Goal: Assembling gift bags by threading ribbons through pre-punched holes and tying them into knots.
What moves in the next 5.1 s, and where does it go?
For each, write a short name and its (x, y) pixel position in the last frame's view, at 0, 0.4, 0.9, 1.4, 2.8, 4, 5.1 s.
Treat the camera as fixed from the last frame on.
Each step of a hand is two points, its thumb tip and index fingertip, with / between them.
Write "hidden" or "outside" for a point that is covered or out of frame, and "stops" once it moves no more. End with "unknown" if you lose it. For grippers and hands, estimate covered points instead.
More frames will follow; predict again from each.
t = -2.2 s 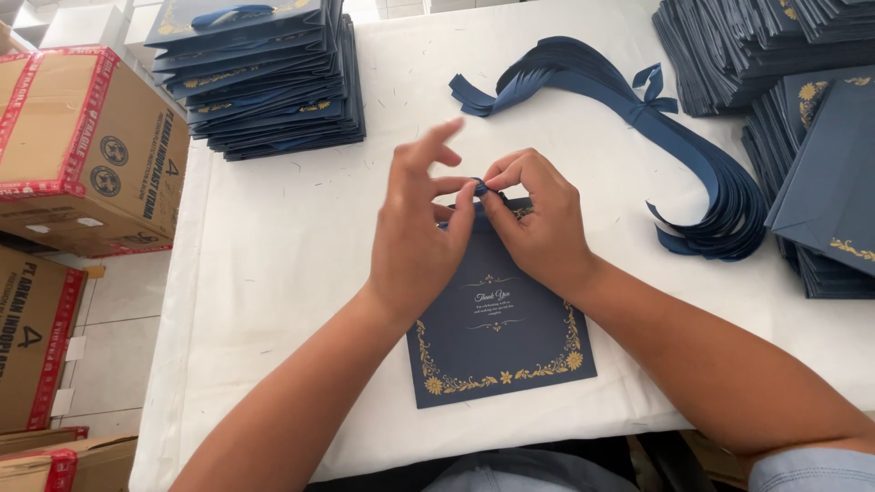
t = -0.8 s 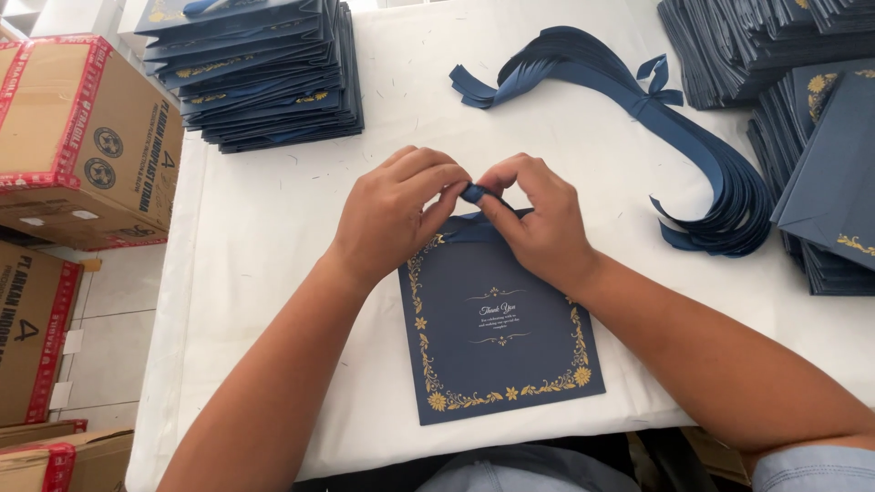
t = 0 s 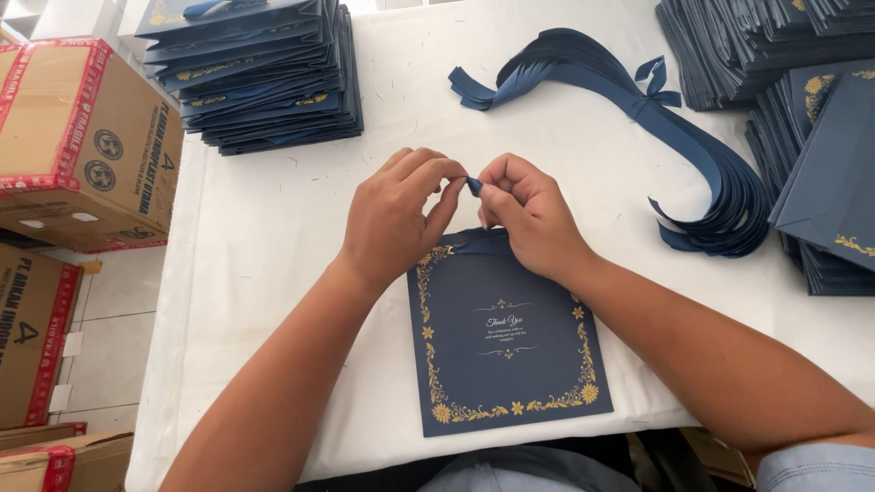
navy gift bag with gold floral border: (509, 331) (510, 336) (498, 338) (498, 337) (508, 338) (544, 342) (513, 318)
navy satin ribbon: (477, 191) (477, 187) (493, 202) (489, 200) (509, 192) (498, 361) (501, 317)
left hand: (458, 178)/(461, 178) (456, 168)/(467, 146) (490, 204)/(494, 218) (483, 196)/(492, 206) (440, 273)/(436, 255) (511, 450)/(474, 456) (410, 334)/(410, 334)
right hand: (485, 185)/(475, 192) (481, 180)/(474, 183) (480, 190)/(485, 182) (495, 180)/(504, 176) (561, 150)/(557, 132) (529, 386)/(577, 390) (595, 333)/(594, 226)

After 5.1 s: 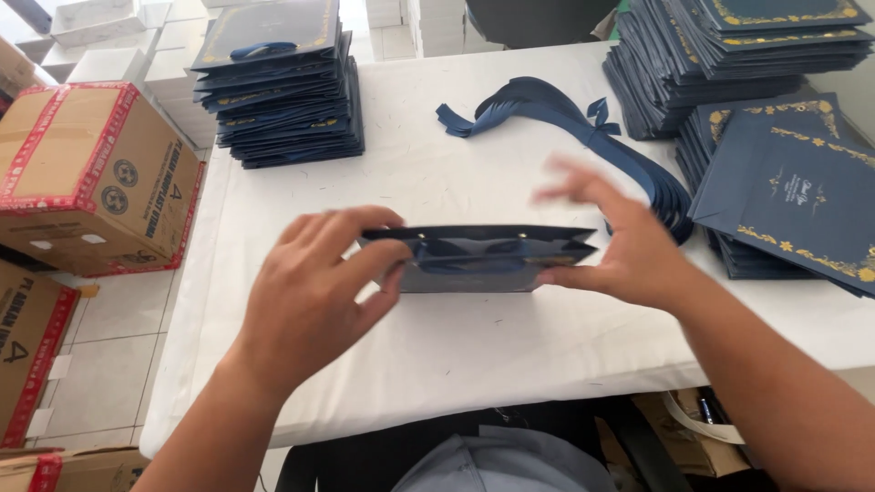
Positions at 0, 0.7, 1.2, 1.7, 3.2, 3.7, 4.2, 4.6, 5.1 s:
navy gift bag with gold floral border: (476, 260) (447, 267) (446, 265) (454, 269) stops
navy satin ribbon: hidden hidden hidden hidden (499, 185) (529, 179) (530, 177) stops
left hand: (399, 262)/(399, 256) (420, 241)/(359, 195) (491, 284)/(483, 208) (490, 300)/(501, 225) (445, 227)/(435, 231) (427, 205)/(426, 206) (433, 210)/(437, 201) (428, 204)/(433, 197) (436, 207)/(438, 203)
right hand: (542, 280)/(539, 202) (469, 295)/(484, 281) (586, 155)/(616, 143) (621, 139)/(622, 146) (505, 163)/(508, 143) (450, 207)/(459, 217) (444, 216)/(443, 215) stops

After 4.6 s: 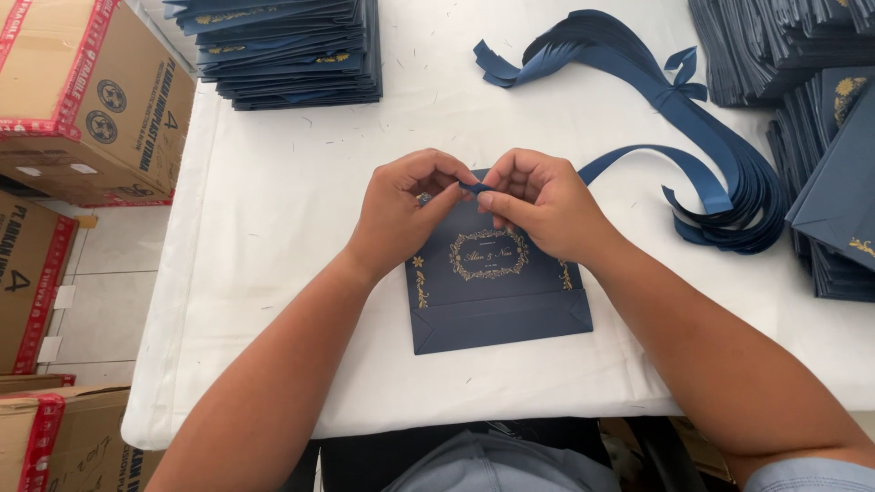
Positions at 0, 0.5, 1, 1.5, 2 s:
left hand: (466, 184)/(474, 176) (476, 189)/(479, 185) (468, 180)/(474, 177) (478, 195)/(482, 177) (487, 215)/(486, 197)
right hand: (485, 198)/(482, 192) (482, 194)/(479, 191) (491, 189)/(487, 196) (487, 193)/(481, 198) (484, 214)/(483, 218)

